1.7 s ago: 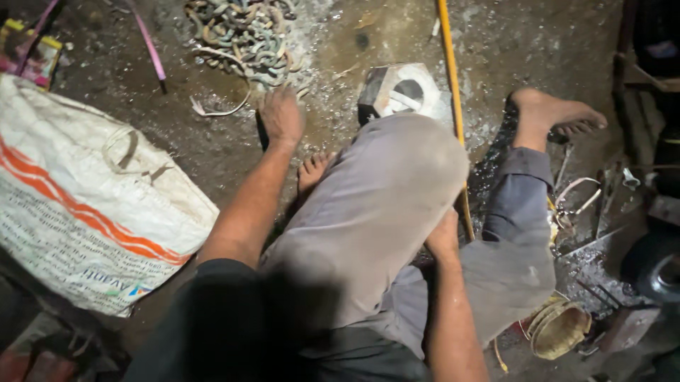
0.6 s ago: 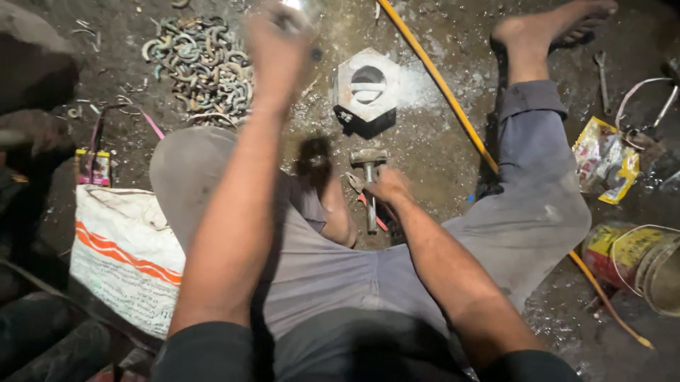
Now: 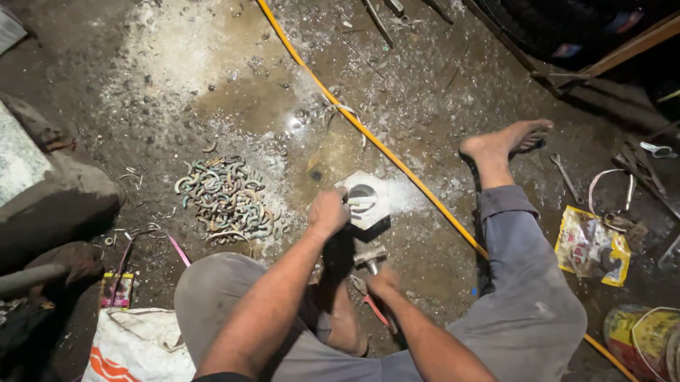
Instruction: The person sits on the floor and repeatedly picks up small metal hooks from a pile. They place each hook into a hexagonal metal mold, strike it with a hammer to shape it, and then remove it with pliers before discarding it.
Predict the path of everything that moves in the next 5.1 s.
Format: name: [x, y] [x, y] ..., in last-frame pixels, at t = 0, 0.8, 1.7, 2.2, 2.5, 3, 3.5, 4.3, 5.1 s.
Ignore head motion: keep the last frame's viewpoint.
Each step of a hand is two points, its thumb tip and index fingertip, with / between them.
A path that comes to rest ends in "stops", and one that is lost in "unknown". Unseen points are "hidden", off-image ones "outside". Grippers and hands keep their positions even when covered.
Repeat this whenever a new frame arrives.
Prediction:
steel-handled hammer: [374, 270] [397, 231] [399, 239] [432, 237] [402, 221] [387, 224] [383, 231] [395, 228] [435, 207]
left hand: [344, 208]/[345, 202] [354, 218]/[353, 214] [353, 220]/[352, 212] [353, 219]/[352, 213] [354, 218]/[353, 213] [357, 219]/[355, 212] [358, 217]/[355, 212] [360, 209]/[358, 200] [367, 218]/[363, 210]
right hand: [371, 283]/[380, 281] [386, 233]/[390, 238] [382, 238]/[386, 238] [396, 231]/[396, 236] [391, 227]/[395, 240] [380, 229]/[385, 235] [374, 230]/[382, 238] [385, 231]/[386, 245] [410, 221]/[412, 228]

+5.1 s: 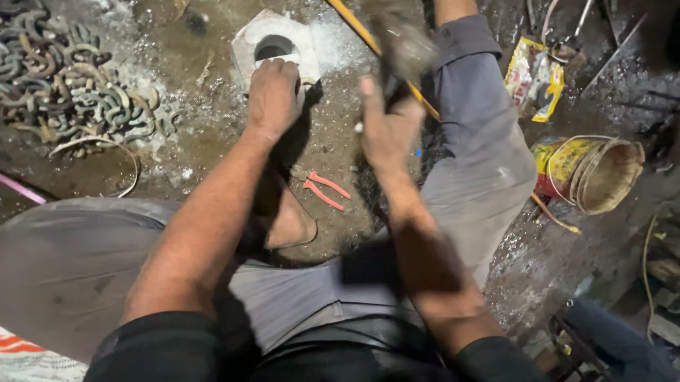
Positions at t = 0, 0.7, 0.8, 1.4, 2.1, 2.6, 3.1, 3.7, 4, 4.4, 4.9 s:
steel-handled hammer: [397, 66] [476, 99] [417, 123] [356, 111] [342, 93] [349, 81] [340, 89] [335, 101] [329, 112] [349, 89] [336, 95]
right hand: [365, 92]/[366, 101] [381, 96]/[375, 107] [340, 104]/[341, 111] [326, 110]/[331, 117] [321, 115]/[334, 125] [327, 107]/[340, 110] [323, 115]/[335, 122] [317, 121]/[332, 130] [317, 122]/[327, 130] [324, 117]/[339, 127] [319, 118]/[329, 126]

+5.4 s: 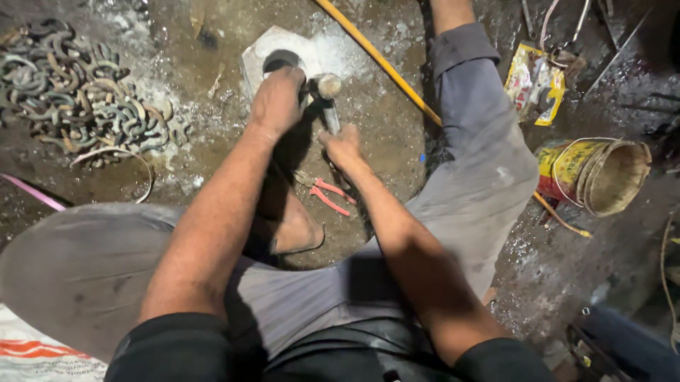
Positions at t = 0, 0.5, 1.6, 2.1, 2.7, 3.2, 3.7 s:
steel-handled hammer: [330, 115] [363, 98] [367, 109] [365, 104] [334, 120] [331, 119] [342, 115]
right hand: [320, 135]/[327, 140] [335, 118]/[350, 120] [335, 116]/[341, 122] [334, 114]/[344, 119] [322, 129]/[335, 131] [322, 131]/[329, 131] [331, 122]/[349, 126]

